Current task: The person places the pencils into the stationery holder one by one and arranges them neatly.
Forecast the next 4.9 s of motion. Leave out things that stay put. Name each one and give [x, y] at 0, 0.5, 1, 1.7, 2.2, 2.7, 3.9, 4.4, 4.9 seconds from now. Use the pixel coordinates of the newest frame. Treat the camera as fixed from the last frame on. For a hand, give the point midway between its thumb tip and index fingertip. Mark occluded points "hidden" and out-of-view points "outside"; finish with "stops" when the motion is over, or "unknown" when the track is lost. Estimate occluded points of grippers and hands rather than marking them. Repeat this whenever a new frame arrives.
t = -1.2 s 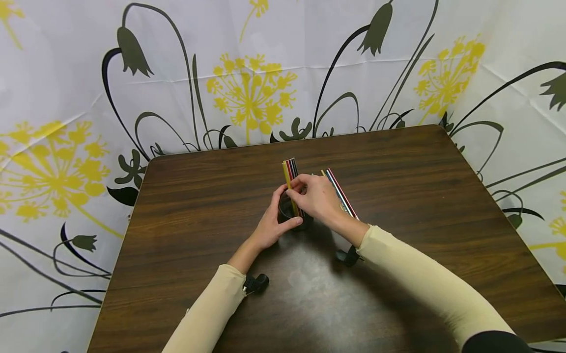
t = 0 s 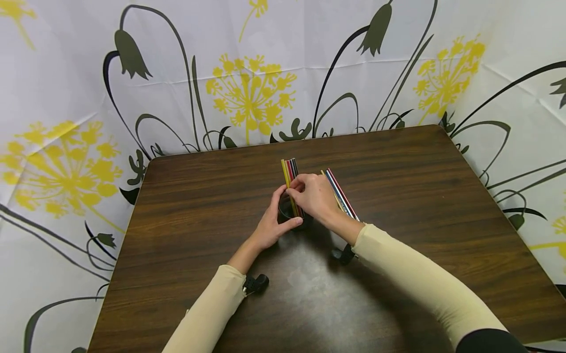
red pencil: [344, 195] [344, 195] [344, 195] [346, 196] [349, 197] [346, 175] [306, 180] [303, 187] [300, 187]
right hand: [279, 189] [313, 169] [332, 187] [331, 188] [333, 188] [332, 167] [295, 182] [292, 189] [290, 186]

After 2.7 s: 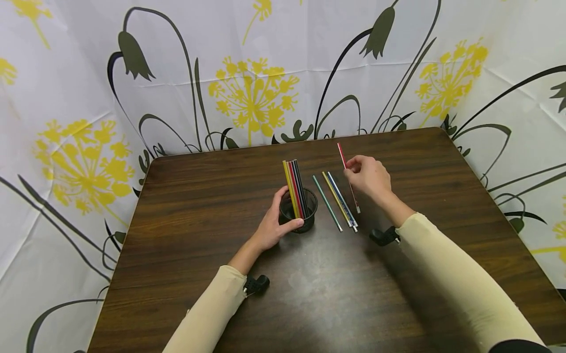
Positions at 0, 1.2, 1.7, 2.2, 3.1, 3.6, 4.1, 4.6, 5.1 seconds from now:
red pencil: [348, 177] [309, 183] [306, 189] [303, 189] [298, 188] stops
right hand: [334, 170] [297, 184] [295, 191] [292, 189] [290, 187] [291, 186] [323, 178] [328, 190] [331, 191]

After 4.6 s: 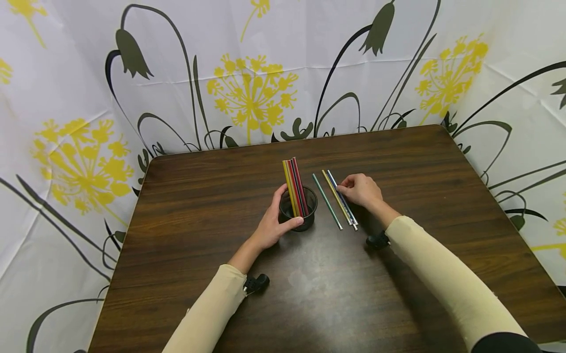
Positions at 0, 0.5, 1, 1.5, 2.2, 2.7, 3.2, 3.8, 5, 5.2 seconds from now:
light blue pencil: [343, 197] [347, 198] [354, 200] [349, 178] [314, 172] [303, 187] [300, 189] [299, 187] stops
right hand: [328, 188] [331, 189] [338, 190] [336, 168] [302, 166] [291, 186] [289, 189] [288, 188] [287, 189] [295, 180]

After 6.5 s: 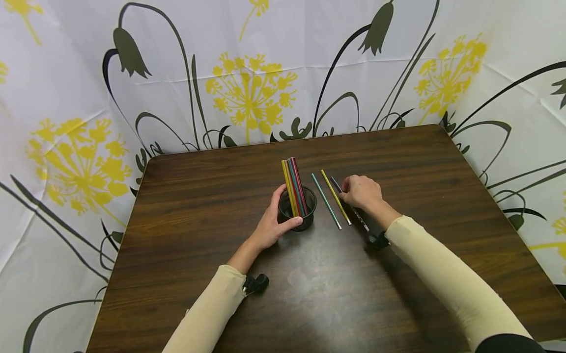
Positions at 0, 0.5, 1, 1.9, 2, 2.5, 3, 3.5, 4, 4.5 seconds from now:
dark navy pencil: [350, 203] [345, 187] [311, 163] [298, 185] [297, 185] [294, 187] stops
right hand: [330, 194] [328, 176] [300, 158] [287, 183] [287, 183] [285, 187] [283, 187] [283, 186] [283, 188] [305, 173]

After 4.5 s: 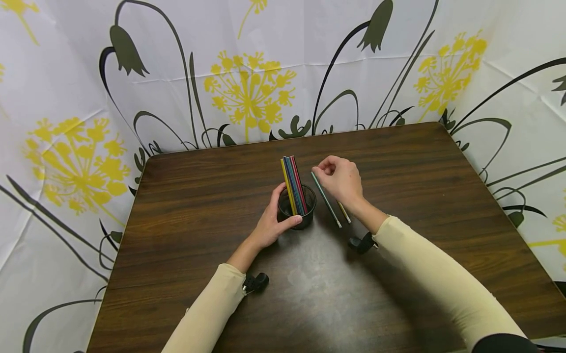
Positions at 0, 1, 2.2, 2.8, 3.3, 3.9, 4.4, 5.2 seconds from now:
yellow pencil: [343, 210] [337, 196] [296, 175] [290, 186] stops
right hand: [305, 171] [322, 189] [284, 174] [281, 188] [279, 190] [279, 189] [279, 190] [313, 178]

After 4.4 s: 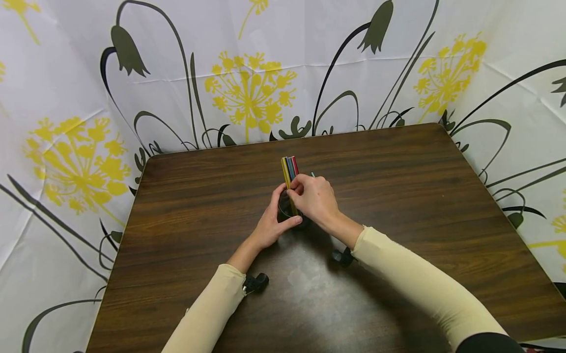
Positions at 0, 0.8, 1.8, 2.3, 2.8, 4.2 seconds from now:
teal green pencil: [329, 206] [329, 206] [333, 202] [333, 171] [319, 164] [295, 184]
right hand: [279, 190] [313, 178] [314, 192] [321, 161] [306, 159] [286, 184]

